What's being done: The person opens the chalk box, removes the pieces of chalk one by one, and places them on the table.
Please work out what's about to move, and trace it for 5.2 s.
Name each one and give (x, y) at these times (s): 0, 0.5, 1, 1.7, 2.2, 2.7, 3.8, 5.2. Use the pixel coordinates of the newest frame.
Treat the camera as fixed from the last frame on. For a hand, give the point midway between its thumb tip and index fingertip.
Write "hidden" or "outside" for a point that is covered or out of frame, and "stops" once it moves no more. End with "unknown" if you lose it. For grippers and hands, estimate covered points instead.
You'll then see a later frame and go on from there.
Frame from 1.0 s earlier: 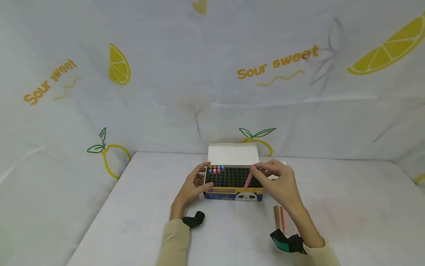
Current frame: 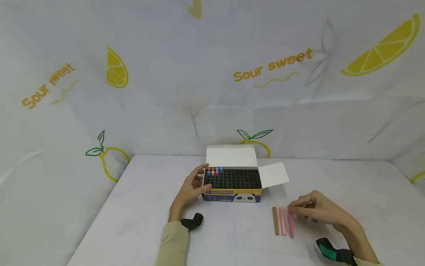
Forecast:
blue chalk stick: (221, 170) (221, 170) (221, 170) (221, 170) (221, 170) (221, 170) (221, 166) (251, 184)
right hand: (294, 211) (295, 211) (292, 212) (292, 211) (280, 208) (243, 177) (226, 168) (257, 178)

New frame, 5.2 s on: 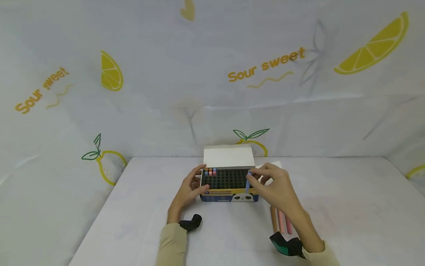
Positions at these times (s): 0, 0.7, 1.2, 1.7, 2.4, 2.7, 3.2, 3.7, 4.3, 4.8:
blue chalk stick: (248, 183) (288, 210) (297, 216) (295, 218) stops
right hand: (254, 178) (292, 199) (301, 204) (298, 207) (296, 207) (297, 208) (292, 205) (276, 204) (242, 180) (220, 172)

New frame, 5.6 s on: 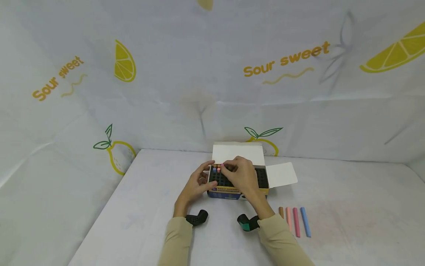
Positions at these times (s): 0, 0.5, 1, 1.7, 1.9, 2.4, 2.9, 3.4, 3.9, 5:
pink chalk stick: (222, 168) (222, 165) (222, 165) (235, 177) (246, 184) (275, 202) (305, 214) (319, 223) (316, 222) (314, 223)
right hand: (227, 168) (226, 165) (227, 160) (241, 169) (252, 176) (279, 193) (309, 204) (324, 212) (319, 210) (313, 210)

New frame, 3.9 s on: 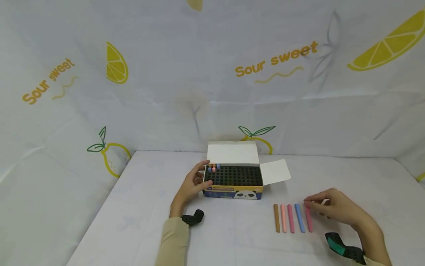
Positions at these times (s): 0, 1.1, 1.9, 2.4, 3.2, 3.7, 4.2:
right hand: (312, 205) (306, 205) (305, 204) (297, 204) (264, 181) (245, 173) (230, 167)

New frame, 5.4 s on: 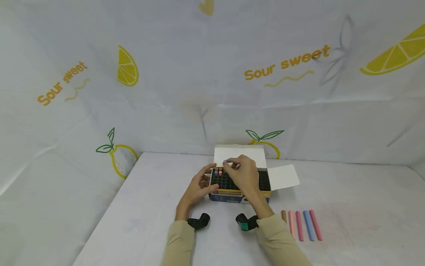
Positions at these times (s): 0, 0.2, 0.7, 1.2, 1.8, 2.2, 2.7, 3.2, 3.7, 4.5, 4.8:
blue chalk stick: (224, 166) (225, 166) (228, 163) (240, 175) (279, 194) (308, 209) (324, 222) (323, 223) stops
right hand: (229, 164) (229, 162) (234, 157) (247, 167) (286, 185) (312, 199) (329, 210) (326, 211) (323, 211) (325, 207) (325, 201)

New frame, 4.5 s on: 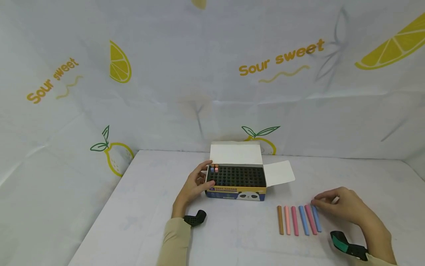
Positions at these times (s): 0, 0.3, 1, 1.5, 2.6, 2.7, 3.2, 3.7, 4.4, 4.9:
light pink chalk stick: (216, 170) (216, 170) (216, 170) (216, 170) (216, 170) (216, 169) (216, 167) (214, 165) (225, 169) (247, 185)
right hand: (320, 203) (320, 196) (305, 165) (269, 159) (221, 171) (221, 172) (220, 168) (219, 165) (230, 163) (251, 180)

